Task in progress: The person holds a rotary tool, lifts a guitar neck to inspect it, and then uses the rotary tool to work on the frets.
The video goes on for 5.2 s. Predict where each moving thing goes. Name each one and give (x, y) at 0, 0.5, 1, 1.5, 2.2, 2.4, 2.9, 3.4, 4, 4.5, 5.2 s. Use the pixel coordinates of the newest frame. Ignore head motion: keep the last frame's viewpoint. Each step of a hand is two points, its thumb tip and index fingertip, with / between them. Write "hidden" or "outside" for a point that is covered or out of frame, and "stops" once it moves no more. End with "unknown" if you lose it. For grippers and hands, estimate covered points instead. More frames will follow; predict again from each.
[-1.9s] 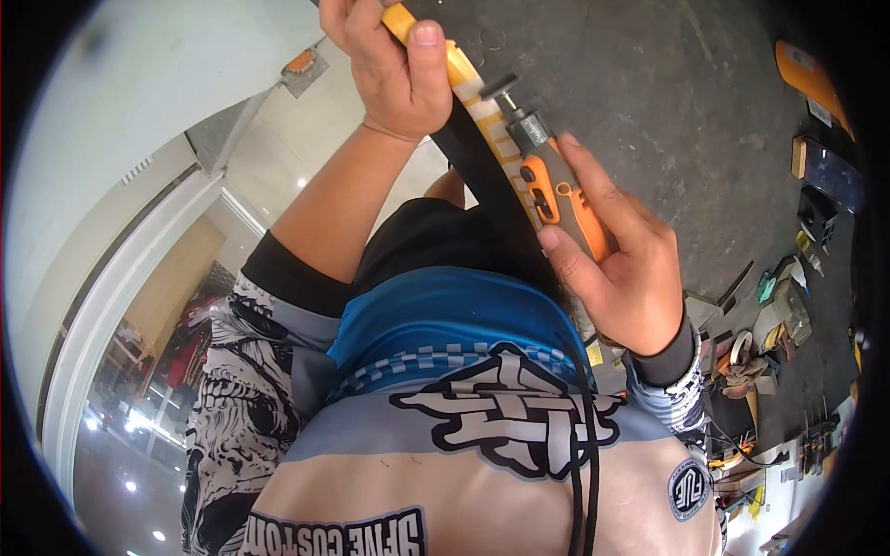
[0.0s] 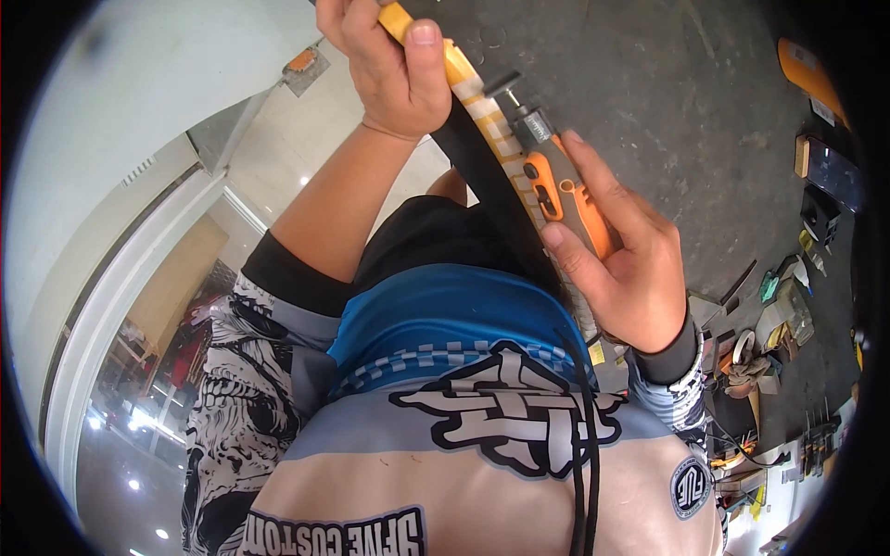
orange and gray rotary tool: hidden (627, 202) (585, 234) (582, 234) (580, 235) (579, 235) (589, 234) (631, 242) (594, 271) (585, 269) (581, 269)
guitar neck with taped fretboard: (502, 150) (516, 162) (516, 163) (515, 164) (514, 164) (515, 165) (517, 166) (524, 176) (527, 182) (521, 172) (517, 164)

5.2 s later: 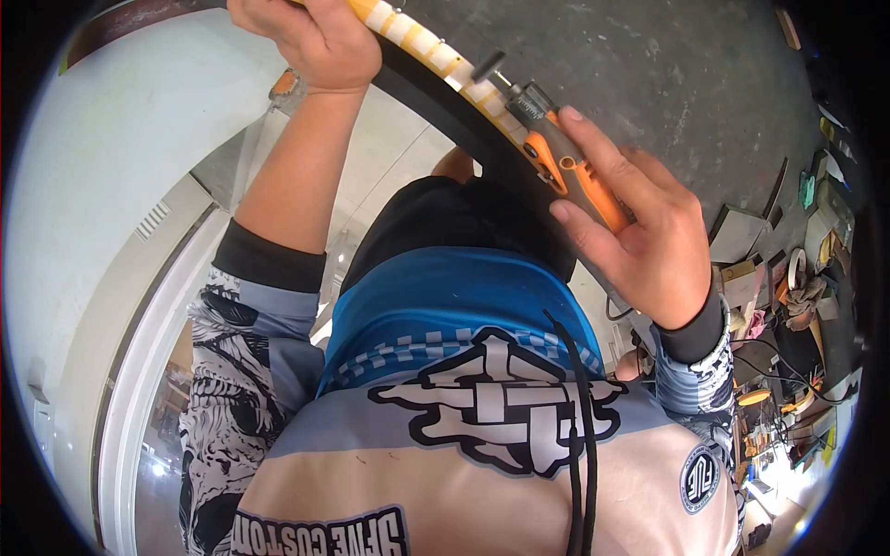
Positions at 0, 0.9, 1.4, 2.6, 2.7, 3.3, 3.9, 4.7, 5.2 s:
orange and gray rotary tool: (573, 171) (575, 170) (647, 197) (536, 184) (553, 194) (569, 200) (625, 194) (555, 206) (553, 208)
guitar neck with taped fretboard: (466, 81) (467, 82) (495, 104) (429, 91) (441, 94) (452, 93) (467, 100) (436, 95) (434, 93)
left hand: outside outside outside (245, 12)/outside (249, 12)/outside (259, 4)/outside (265, 4)/outside (234, 11)/outside (235, 13)/(199, 1)
right hand: (579, 213)/(574, 119) (579, 213)/(578, 114) (628, 225)/(656, 143) (542, 225)/(533, 138) (554, 229)/(546, 146) (578, 236)/(569, 156) (601, 233)/(636, 135) (556, 240)/(556, 157) (558, 244)/(550, 160)

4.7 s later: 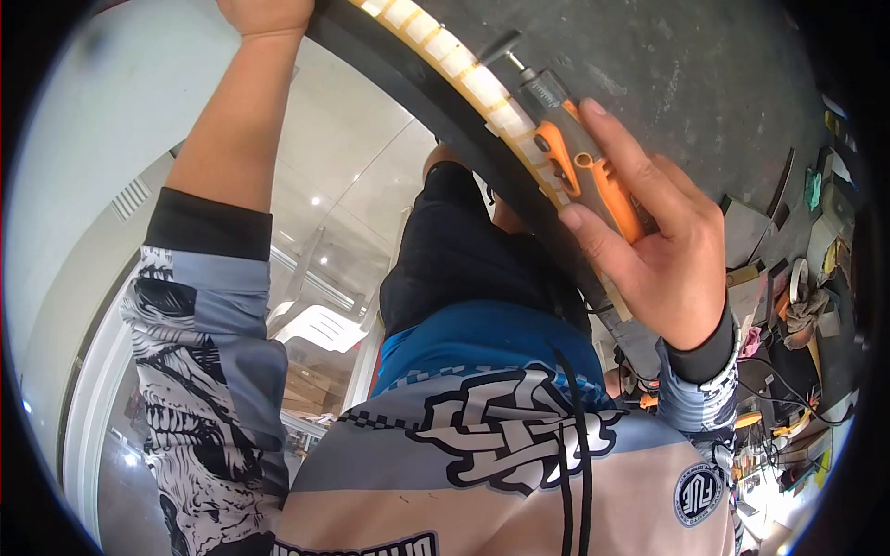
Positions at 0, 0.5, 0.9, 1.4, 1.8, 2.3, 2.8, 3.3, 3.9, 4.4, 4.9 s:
orange and gray rotary tool: (587, 172) (584, 175) (583, 177) (642, 165) (622, 200) (604, 202) (603, 204) (657, 193) (629, 219) (621, 220) (621, 221)
right hand: (583, 217)/(592, 113) (585, 221)/(587, 115) (585, 222)/(585, 116) (613, 212)/(650, 96) (612, 238)/(629, 141) (606, 243)/(612, 148) (607, 247)/(612, 149) (626, 235)/(664, 128) (625, 253)/(642, 169) (619, 257)/(632, 170) (620, 259)/(630, 172)

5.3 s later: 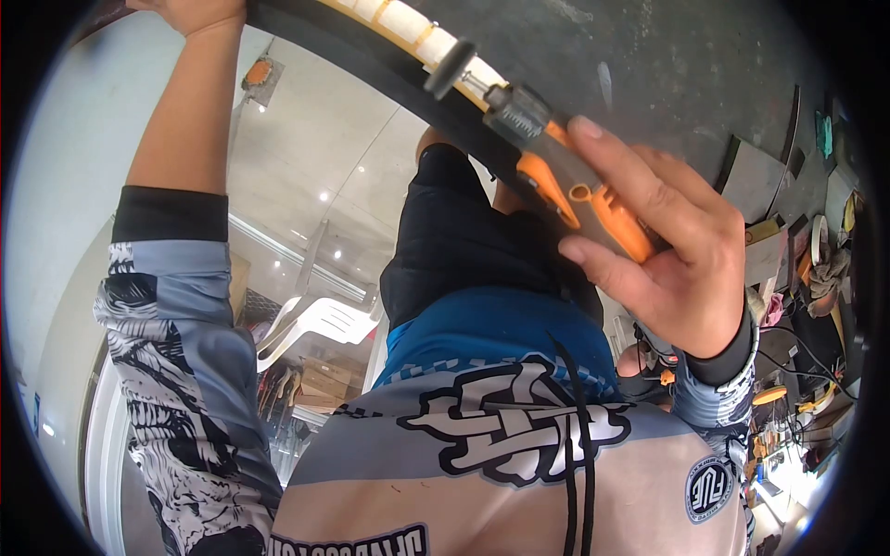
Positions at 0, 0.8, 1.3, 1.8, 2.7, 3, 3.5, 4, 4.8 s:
orange and gray rotary tool: (584, 197) (620, 185) (610, 188) (614, 187) (621, 203) (612, 202) (618, 206) (678, 200) (645, 220)
right hand: (593, 245)/(579, 129) (622, 224)/(623, 128) (617, 232)/(614, 130) (618, 233)/(618, 132) (624, 238)/(624, 147) (620, 240)/(615, 149) (625, 246)/(622, 153) (660, 238)/(681, 139) (647, 258)/(655, 170)

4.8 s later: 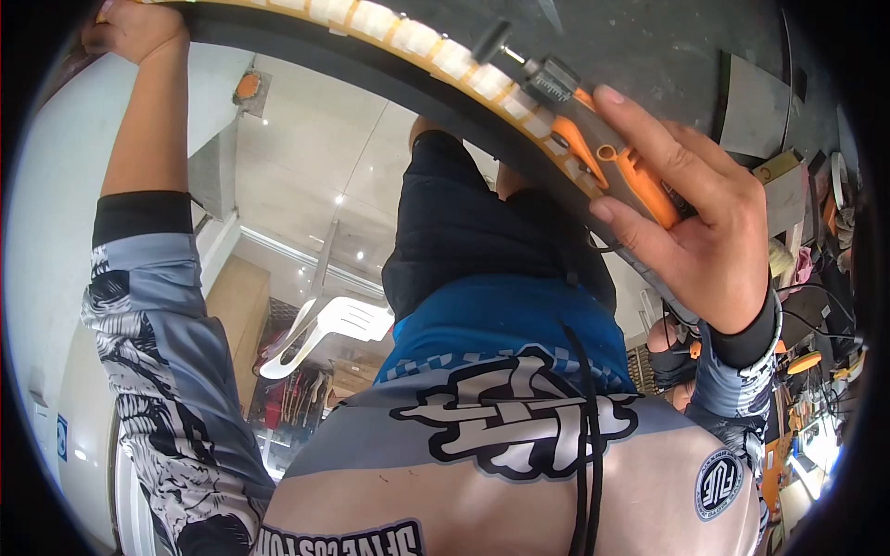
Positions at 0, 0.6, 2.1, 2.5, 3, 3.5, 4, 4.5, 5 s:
orange and gray rotary tool: (612, 164) (606, 176) (547, 172) (552, 185) (556, 185) (598, 174) (585, 175) (552, 177) (555, 183)
guitar neck with taped fretboard: (350, 18) (345, 22) (286, 47) (290, 45) stops
right hand: (626, 211)/(609, 103) (625, 222)/(606, 112) (570, 229)/(533, 107) (575, 236)/(530, 114) (590, 240)/(539, 119) (595, 242)/(578, 94) (604, 225)/(576, 110) (583, 229)/(532, 113) (582, 236)/(532, 118)

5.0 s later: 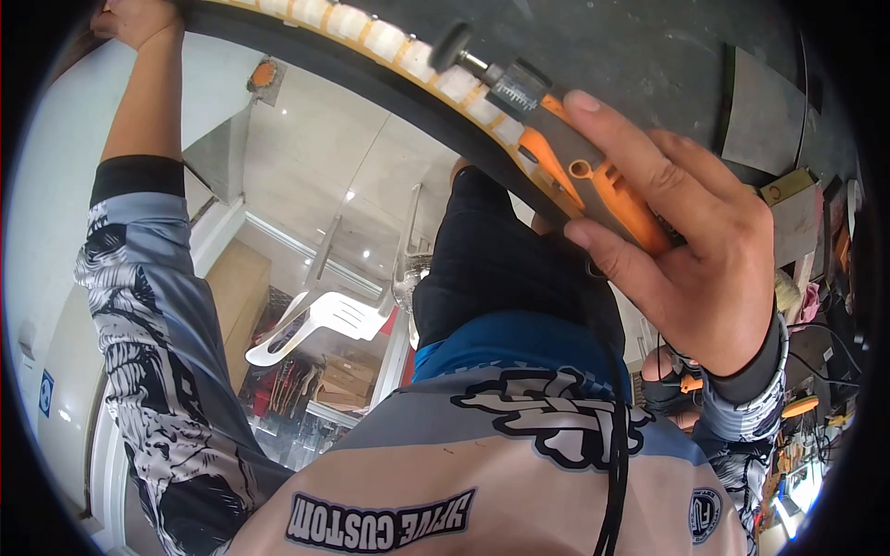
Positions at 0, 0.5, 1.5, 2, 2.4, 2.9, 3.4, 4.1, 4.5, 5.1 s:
orange and gray rotary tool: (587, 178) (639, 175) (618, 200) (618, 206) (674, 196) (635, 210) (629, 209) (668, 221) (648, 223) (641, 228)
right hand: (604, 237)/(576, 110) (623, 233)/(632, 104) (627, 252)/(617, 136) (622, 260)/(618, 139) (657, 250)/(671, 128) (636, 262)/(639, 147) (631, 262)/(630, 144) (669, 263)/(681, 164) (648, 268)/(657, 168) (644, 277)/(649, 174)

